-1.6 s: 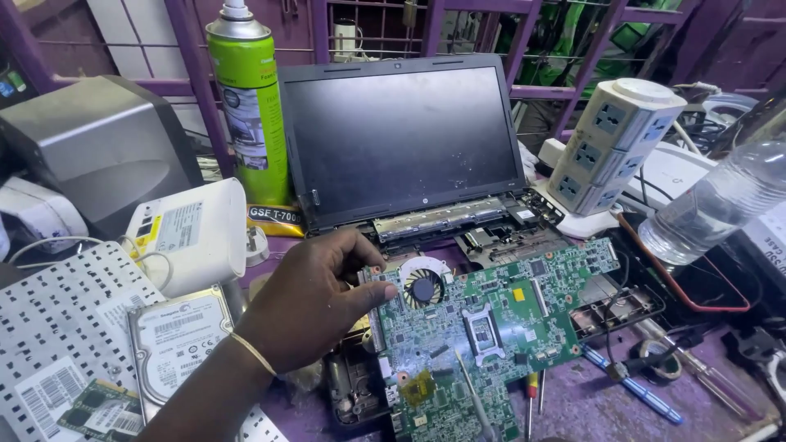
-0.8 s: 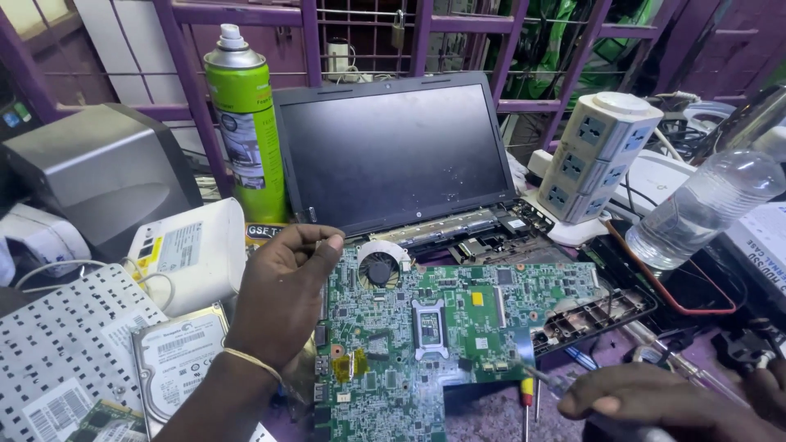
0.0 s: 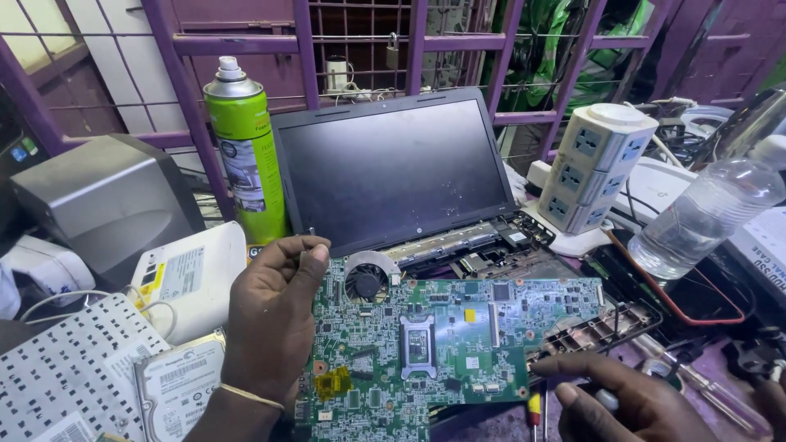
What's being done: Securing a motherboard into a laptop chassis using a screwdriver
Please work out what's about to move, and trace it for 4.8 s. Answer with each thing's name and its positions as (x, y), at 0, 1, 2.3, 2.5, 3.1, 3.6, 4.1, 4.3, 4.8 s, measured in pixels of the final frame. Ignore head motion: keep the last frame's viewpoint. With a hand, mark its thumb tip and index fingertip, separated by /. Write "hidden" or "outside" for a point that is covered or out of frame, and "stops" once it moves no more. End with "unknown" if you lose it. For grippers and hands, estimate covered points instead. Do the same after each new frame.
green laptop motherboard: (420, 346) (424, 351) (440, 341) (440, 343) (437, 341) (412, 324) (387, 310) (387, 320) (387, 324)
clear-handled screwdriver: (604, 408) (580, 411) (557, 386) (558, 387) (556, 387) (539, 369) (524, 222) (467, 211) (450, 242)
left hand: (323, 251)/(327, 243) (330, 273)/(336, 283) (328, 246)/(338, 285) (330, 246)/(336, 290) (331, 247)/(326, 296) (329, 258)/(326, 276) (306, 252)/(298, 270) (305, 254)/(305, 277) (302, 255)/(307, 278)
right hand: (566, 391)/(534, 371) (541, 401)/(535, 412) (521, 383)/(512, 375) (522, 383)/(512, 374) (521, 382)/(509, 376) (500, 352)/(509, 367) (601, 152)/(531, 185) (534, 156)/(476, 182) (497, 194)/(474, 228)

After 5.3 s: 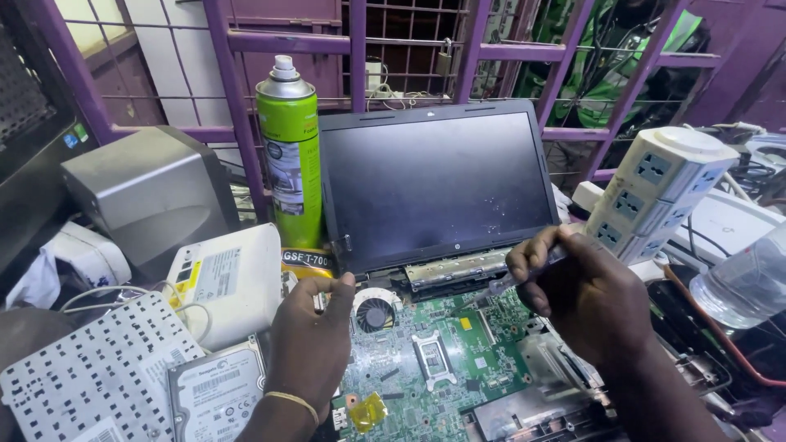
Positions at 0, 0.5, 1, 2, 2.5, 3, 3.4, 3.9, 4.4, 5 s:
left hand: (349, 274)/(350, 297) (336, 269)/(354, 292) stops
right hand: (563, 231)/(541, 266) (570, 230)/(539, 264) (571, 228)/(534, 261) (573, 222)/(539, 261) (569, 223)/(537, 261) (574, 222)/(525, 258) (572, 230)/(534, 260) (570, 230)/(535, 262) (568, 233)/(529, 261) (567, 248)/(523, 284)

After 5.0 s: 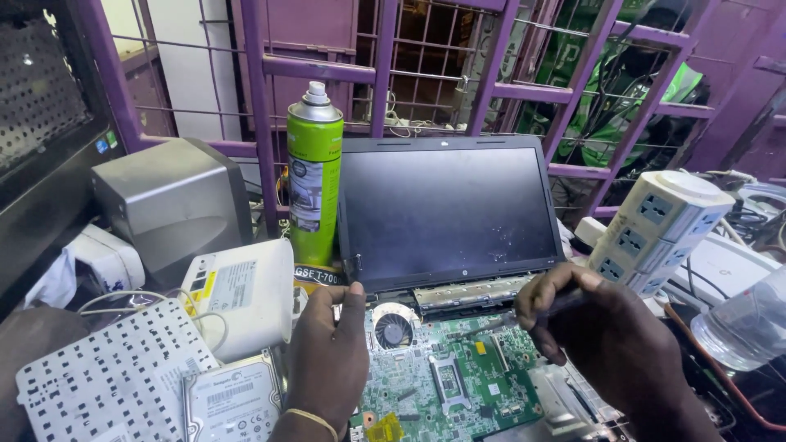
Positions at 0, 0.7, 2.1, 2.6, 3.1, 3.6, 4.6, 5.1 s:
right hand: (585, 278)/(541, 310) (587, 259)/(533, 300) (582, 275)/(546, 302) (587, 270)/(557, 307) (582, 278)/(559, 311) (583, 278)/(562, 312) (583, 276)/(539, 289) (579, 274)/(548, 308)

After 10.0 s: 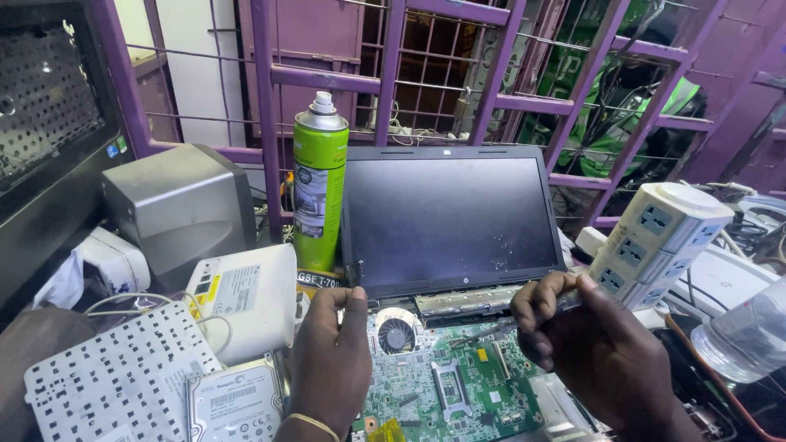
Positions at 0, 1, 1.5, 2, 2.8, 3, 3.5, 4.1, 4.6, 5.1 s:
green laptop motherboard: (451, 384) (452, 385) (452, 385) (453, 384) (447, 370) (441, 361) (440, 368) stops
clear-handled screwdriver: (528, 317) (532, 319) (573, 329) (571, 332) (587, 325) (605, 318) (656, 325) (685, 320) (711, 302) (692, 316)
left hand: (358, 291)/(364, 310) (359, 291)/(364, 310) (358, 290)/(364, 311) (360, 290)/(366, 310) (344, 277)/(353, 289) (338, 265)/(345, 277) stops
right hand: (579, 280)/(548, 315) (598, 270)/(554, 309) (643, 258)/(603, 311) (625, 263)/(605, 276) (653, 253)/(614, 307) (672, 250)/(625, 303) (740, 253)/(689, 310) outside/(727, 308) outside/(754, 282) (779, 249)/(728, 296)

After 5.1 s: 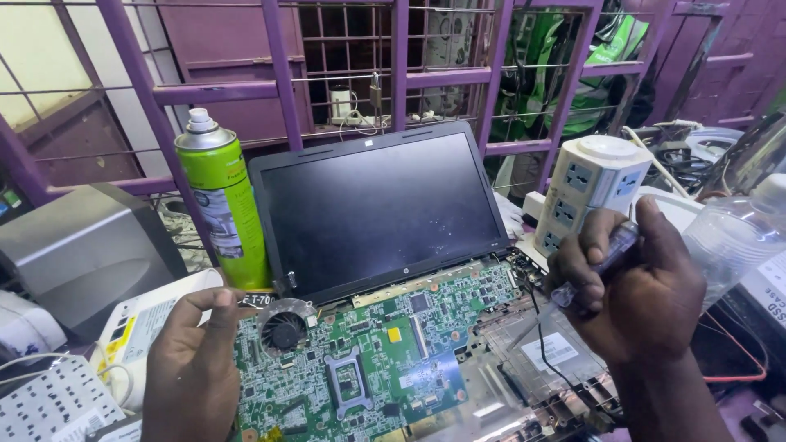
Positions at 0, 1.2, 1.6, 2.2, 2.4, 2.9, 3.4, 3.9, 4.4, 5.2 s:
clear-handled screwdriver: (574, 285) (578, 279) (576, 280) (575, 281) (576, 282) (576, 282) (575, 282) (576, 283) (574, 283) (545, 276)
right hand: (646, 202)/(601, 260) (646, 201)/(605, 260) (643, 201)/(602, 261) (645, 203)/(601, 262) (646, 202)/(601, 263) (646, 202)/(601, 264) (645, 202)/(601, 264) (645, 203)/(599, 264) (644, 204)/(599, 265) (617, 207)/(569, 257)

